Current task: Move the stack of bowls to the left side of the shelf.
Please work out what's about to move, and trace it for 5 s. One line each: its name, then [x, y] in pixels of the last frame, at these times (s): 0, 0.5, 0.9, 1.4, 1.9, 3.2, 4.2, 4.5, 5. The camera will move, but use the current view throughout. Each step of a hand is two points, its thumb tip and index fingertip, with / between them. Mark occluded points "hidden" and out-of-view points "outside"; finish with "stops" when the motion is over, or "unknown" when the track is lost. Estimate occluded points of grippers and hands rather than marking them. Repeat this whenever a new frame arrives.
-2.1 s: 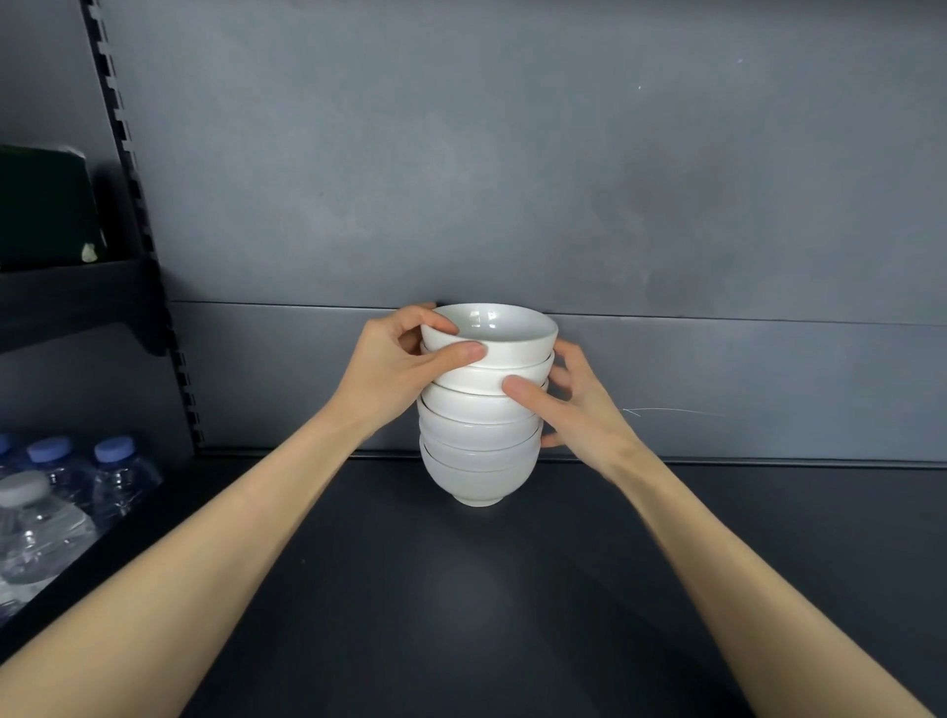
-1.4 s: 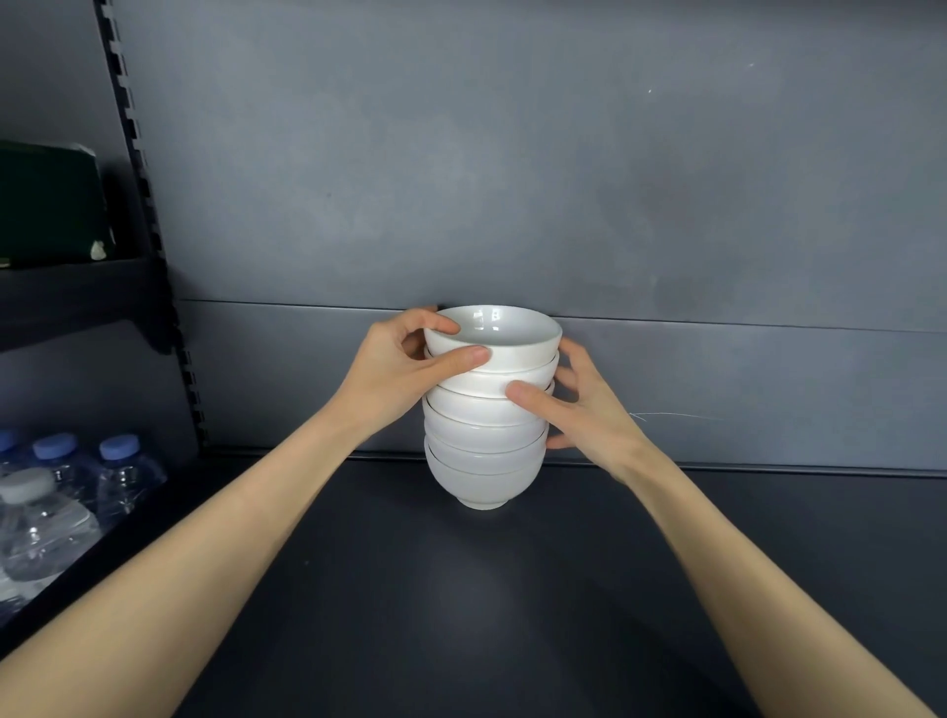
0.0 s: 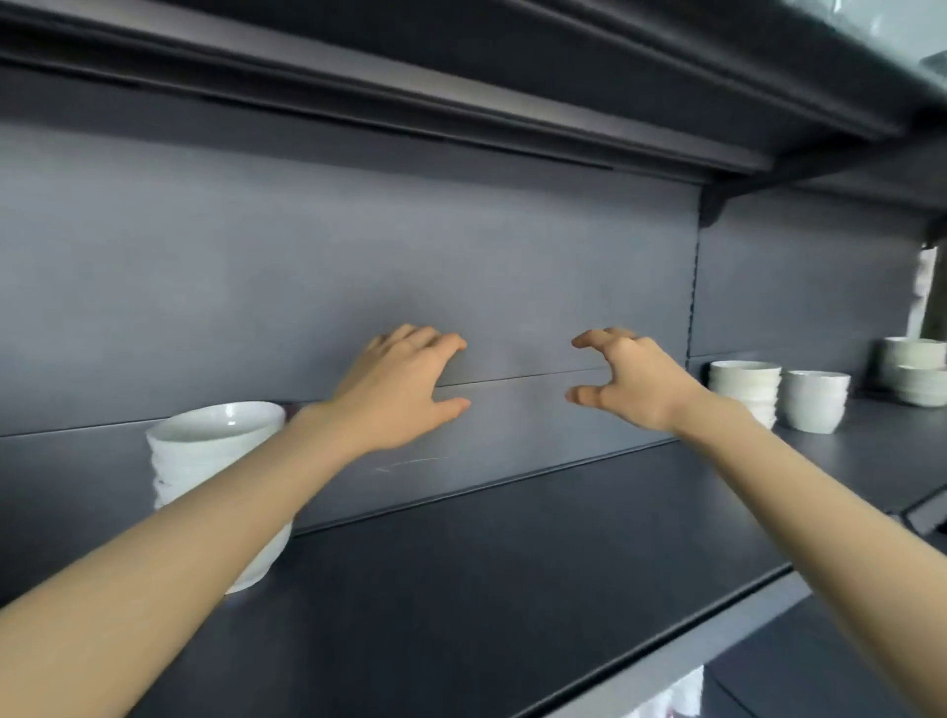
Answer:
left hand: [475, 391]/[467, 331] [890, 433]/[861, 352] outside outside outside outside outside/[923, 369] outside/[916, 367] outside/[931, 370]
right hand: [563, 391]/[571, 339] outside outside outside outside outside outside/[917, 334] outside/[916, 337] outside/[933, 347]

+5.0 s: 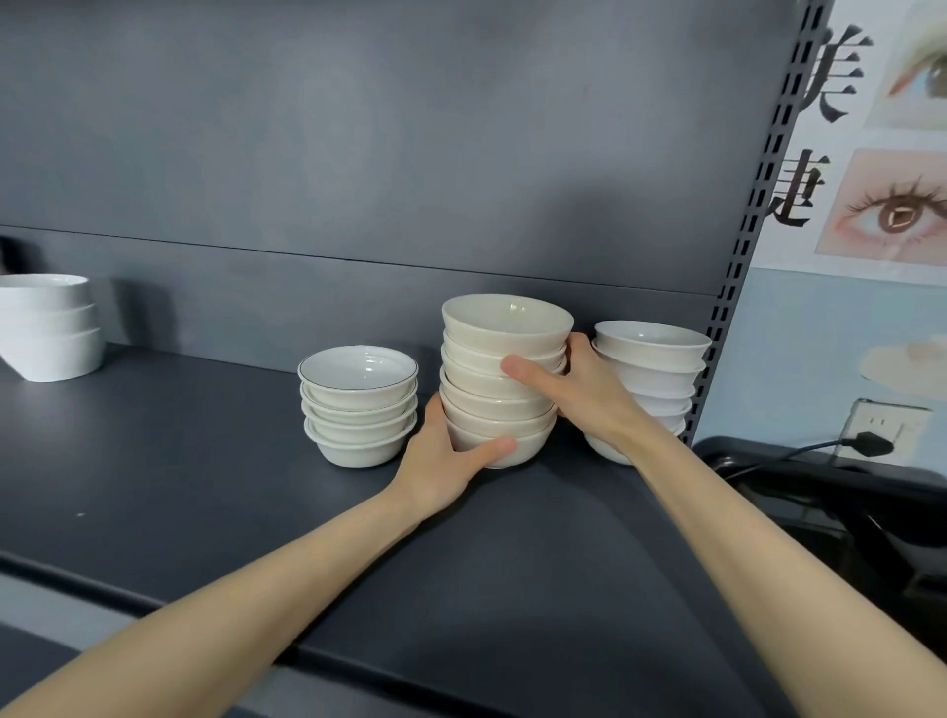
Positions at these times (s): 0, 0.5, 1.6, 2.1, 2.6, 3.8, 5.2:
stack of wide cream bowls: [502, 382] [501, 390] [501, 391] [502, 390] [502, 388] [30, 507] outside
left hand: [514, 440]/[465, 384] [515, 455]/[459, 396] [508, 440]/[474, 386] [511, 450]/[468, 390] [511, 465]/[489, 388] outside outside
right hand: [502, 356]/[543, 336] [503, 373]/[542, 342] [507, 410]/[535, 339] [506, 406]/[536, 339] [510, 393]/[532, 338] outside/[112, 376] outside

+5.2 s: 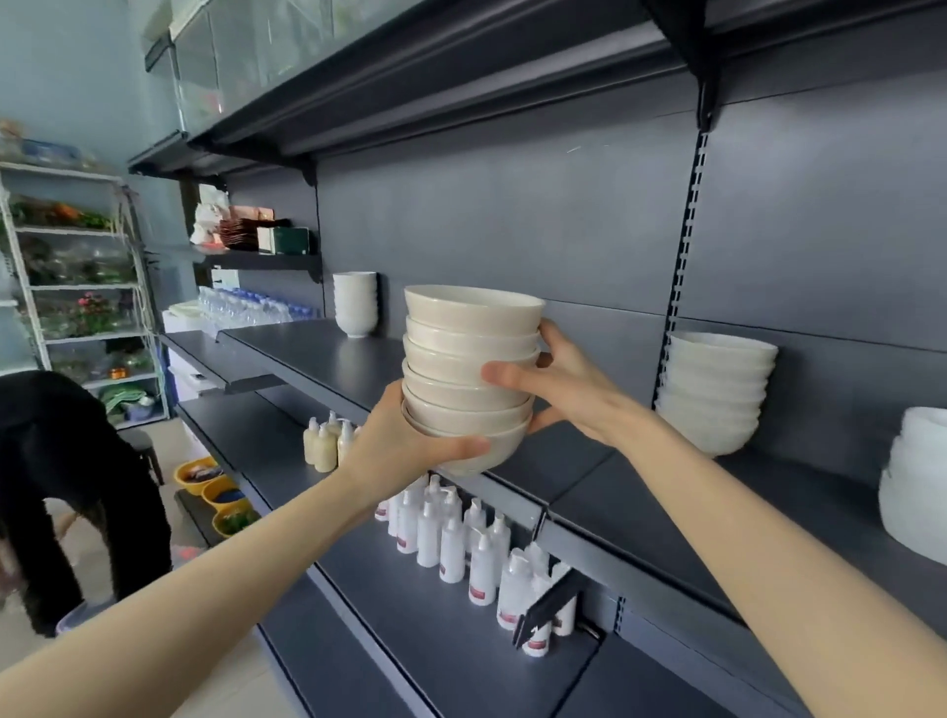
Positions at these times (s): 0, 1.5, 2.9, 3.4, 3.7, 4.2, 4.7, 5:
stack of wide cream bowls: [469, 379] [357, 296] stops
left hand: [491, 448]/[480, 384] [366, 325]/[370, 302] [364, 327]/[375, 310] [366, 327]/[371, 308] [359, 322]/[379, 310] stops
right hand: [485, 371]/[510, 319] [372, 301]/[403, 290] stops

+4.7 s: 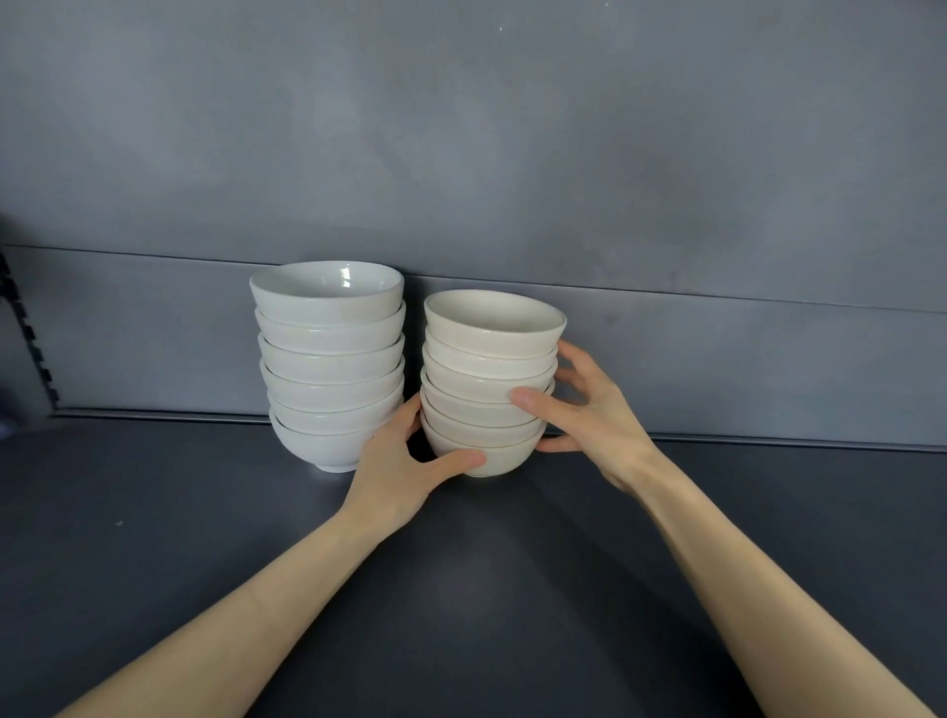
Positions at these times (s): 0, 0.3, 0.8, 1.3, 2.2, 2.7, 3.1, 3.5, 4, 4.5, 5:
left hand: [481, 452]/[440, 384] [485, 452]/[441, 382] [473, 490]/[458, 458] [916, 410]/[900, 302] outside outside outside outside outside outside outside
right hand: [514, 393]/[540, 332] [515, 392]/[542, 334] [575, 418]/[587, 372] outside outside outside outside outside outside outside outside

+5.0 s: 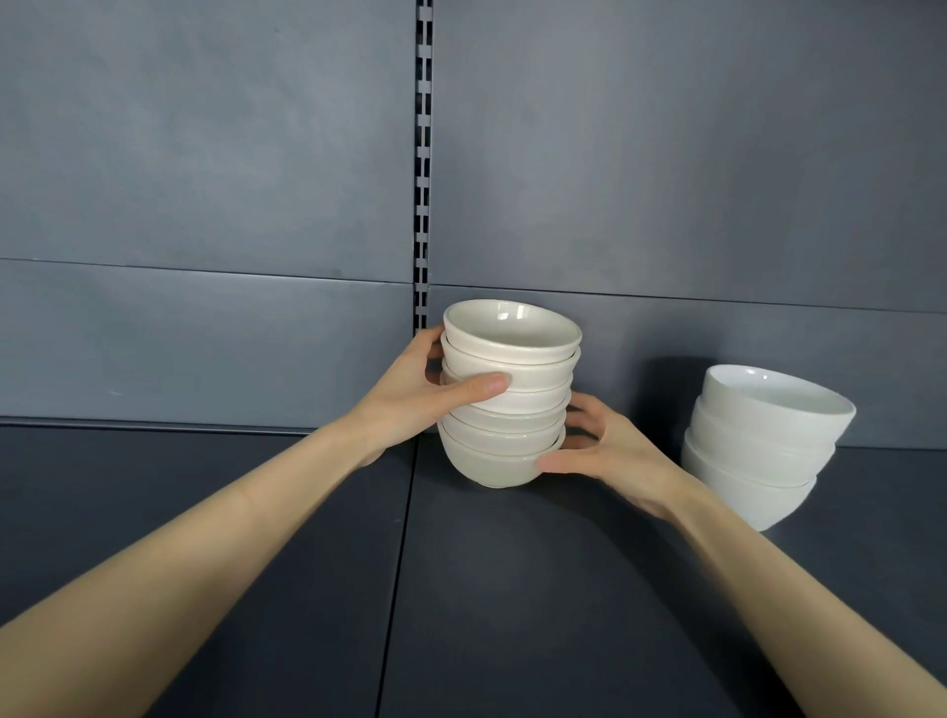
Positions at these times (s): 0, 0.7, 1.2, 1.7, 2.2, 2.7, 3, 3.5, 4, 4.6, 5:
stack of small glossy cream bowls: [506, 394] [507, 392] [480, 377] [230, 465] hidden hidden outside outside outside outside outside
left hand: [506, 378]/[471, 323] [509, 393]/[487, 332] [488, 373]/[471, 315] [223, 452]/[216, 353] unknown
right hand: [533, 470]/[542, 397] [497, 478]/[506, 384] [476, 470]/[483, 372] [275, 601]/[277, 437] outside outside outside outside outside outside outside

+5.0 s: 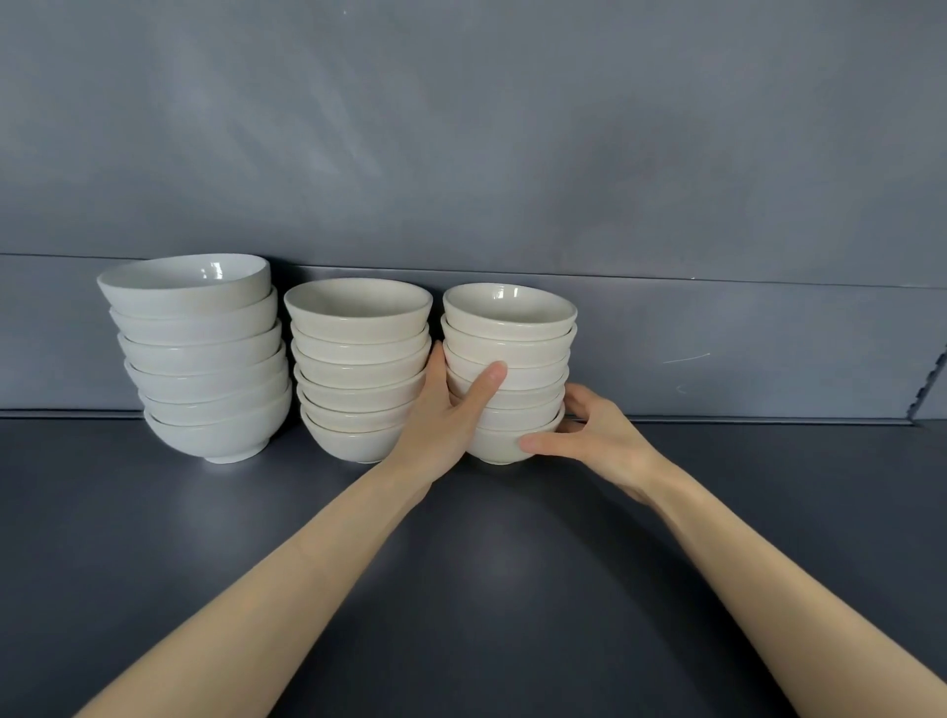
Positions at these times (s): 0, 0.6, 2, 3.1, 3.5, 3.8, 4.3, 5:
stack of small glossy cream bowls: [507, 373] [509, 371] [584, 394] hidden hidden hidden hidden hidden
left hand: [505, 361]/[471, 320] [505, 362]/[478, 325] [913, 427]/[879, 319] outside outside outside outside outside
right hand: [519, 442]/[533, 385] [517, 443]/[533, 386] outside outside outside outside outside outside

